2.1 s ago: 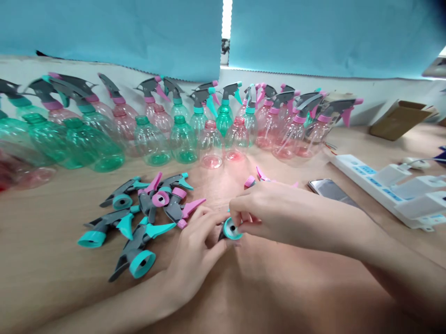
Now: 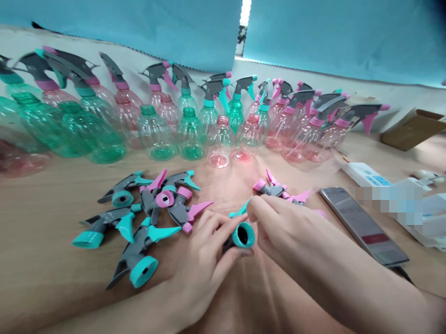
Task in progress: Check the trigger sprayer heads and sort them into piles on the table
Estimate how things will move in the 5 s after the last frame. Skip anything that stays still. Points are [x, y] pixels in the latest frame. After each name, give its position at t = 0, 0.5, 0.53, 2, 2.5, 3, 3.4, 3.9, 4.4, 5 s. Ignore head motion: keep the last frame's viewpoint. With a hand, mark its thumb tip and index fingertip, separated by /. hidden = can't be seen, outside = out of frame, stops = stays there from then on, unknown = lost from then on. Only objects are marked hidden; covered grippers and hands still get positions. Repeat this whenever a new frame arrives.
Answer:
teal and grey trigger sprayer head: [238, 232] [238, 231] [239, 231] [238, 232] [238, 233] [240, 234] [240, 233] [240, 236] [212, 231] [138, 221]
left hand: [240, 243]/[251, 232] [244, 245]/[253, 223] [244, 245]/[253, 225] [246, 245]/[247, 236] [238, 244]/[250, 239] [240, 245]/[249, 238] [242, 246]/[248, 240] [247, 248]/[250, 237] [215, 244]/[224, 218] [161, 225]/[168, 202]
right hand: [272, 233]/[257, 245] [268, 216]/[266, 218] [265, 218]/[265, 219] [257, 245]/[238, 212] [250, 248]/[230, 209] [255, 245]/[241, 229] [271, 239]/[255, 238] [256, 248]/[248, 232] [268, 252]/[259, 241] [287, 250]/[265, 215]

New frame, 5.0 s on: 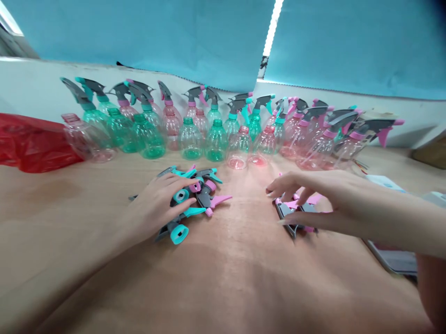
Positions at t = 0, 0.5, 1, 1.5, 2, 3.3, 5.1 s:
pink and grey trigger sprayer head: [282, 185] [282, 185] [282, 185] [276, 190] [263, 190] [245, 229] [245, 223]
left hand: [194, 199]/[199, 185] [273, 192]/[268, 188] [281, 180]/[273, 180] [274, 197]/[270, 192] [260, 200]/[263, 188] [249, 235]/[256, 235] [248, 230]/[254, 226]
right hand: [288, 218]/[273, 195] [306, 185]/[295, 171] [304, 183]/[294, 171] [277, 196]/[273, 190] [283, 217]/[257, 204] [274, 236]/[271, 231] [264, 226]/[265, 230]

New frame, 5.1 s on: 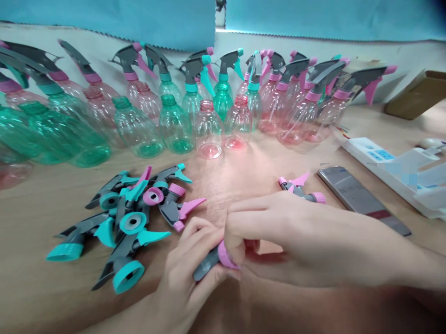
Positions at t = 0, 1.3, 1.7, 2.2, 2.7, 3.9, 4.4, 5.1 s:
left hand: [227, 257]/[233, 251] [220, 252]/[231, 237] [221, 253]/[234, 250] [218, 252]/[229, 259] [221, 256]/[235, 246] [232, 256]/[238, 247] [235, 258]/[237, 238] [233, 256]/[237, 240]
right hand: [245, 259]/[245, 277] [234, 259]/[242, 239] [245, 267]/[252, 259] [240, 252]/[241, 258] [250, 251]/[236, 269] [250, 244]/[253, 243] [239, 246]/[245, 244] [245, 245]/[239, 265]

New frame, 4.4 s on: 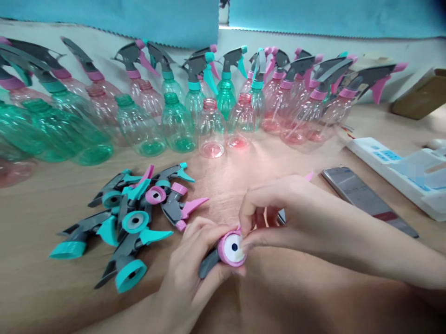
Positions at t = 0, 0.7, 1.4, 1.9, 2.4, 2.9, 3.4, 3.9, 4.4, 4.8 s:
pink and grey trigger sprayer head: [225, 252] [225, 253] [222, 251] [225, 253] [227, 253] [220, 256] [131, 206] [130, 198] [124, 207] [124, 207]
pink and grey trigger sprayer head: [282, 218] [282, 218] [282, 218] [282, 218] [282, 218] [282, 218] [282, 218] [292, 220] [301, 220] [294, 231]
left hand: [239, 259]/[240, 238] [236, 257]/[240, 241] [227, 254]/[236, 239] [234, 255]/[238, 248] [233, 258]/[241, 247] [223, 264]/[233, 243] [128, 215]/[130, 192] [179, 237]/[183, 212] [307, 246]/[309, 225] [302, 244]/[305, 225]
right hand: [243, 247]/[248, 244] [249, 246]/[242, 267] [238, 258]/[232, 258] [248, 253]/[240, 261] [251, 251]/[242, 260] [254, 273]/[243, 281] [271, 208]/[267, 196] [304, 238]/[298, 211] [316, 232]/[300, 215] [306, 250]/[302, 237]

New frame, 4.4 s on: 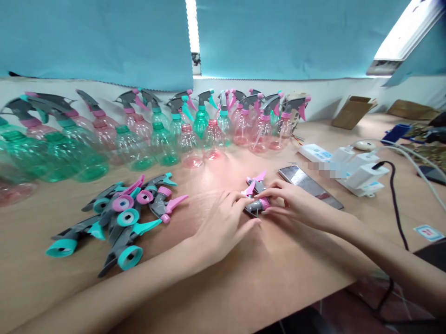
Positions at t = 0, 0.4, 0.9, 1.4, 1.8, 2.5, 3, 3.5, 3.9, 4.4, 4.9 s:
pink and grey trigger sprayer head: [255, 204] [248, 210] [202, 220] [193, 218] [192, 221] [192, 220] [192, 222] [196, 226] [195, 223] stops
left hand: [257, 220]/[259, 205] [253, 219]/[254, 204] [202, 227]/[206, 213] [200, 226]/[202, 214] [201, 227]/[199, 217] [199, 226]/[198, 223] [199, 228]/[199, 223] [201, 232]/[199, 223] [197, 230]/[201, 218] [200, 227]/[199, 221] [202, 227]/[200, 222]
right hand: [265, 210]/[256, 202] [251, 219]/[253, 214] [213, 207]/[217, 211] [208, 207]/[210, 211] [209, 217]/[220, 230] [203, 216]/[199, 226] [196, 218]/[204, 229] [203, 223]/[207, 228] [205, 229]/[205, 234] [204, 206]/[206, 210] [198, 217]/[202, 228]

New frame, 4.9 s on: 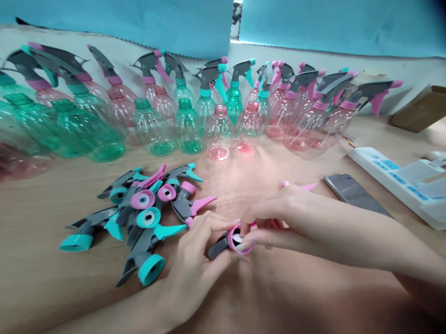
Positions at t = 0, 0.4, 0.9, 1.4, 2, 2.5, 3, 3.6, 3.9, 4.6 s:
left hand: [239, 244]/[238, 238] [232, 245]/[238, 238] [238, 244]/[237, 234] [234, 244]/[240, 234] [238, 246]/[241, 234] [241, 247]/[242, 238] [238, 245]/[243, 231] [239, 246]/[241, 240] [239, 249]/[243, 244] [242, 253]/[247, 246]
right hand: [247, 244]/[251, 258] [259, 245]/[249, 260] [261, 234]/[257, 251] [266, 239]/[270, 262] [268, 242]/[286, 260] [263, 237]/[275, 258] [258, 234]/[267, 255] [259, 240]/[266, 261] unknown

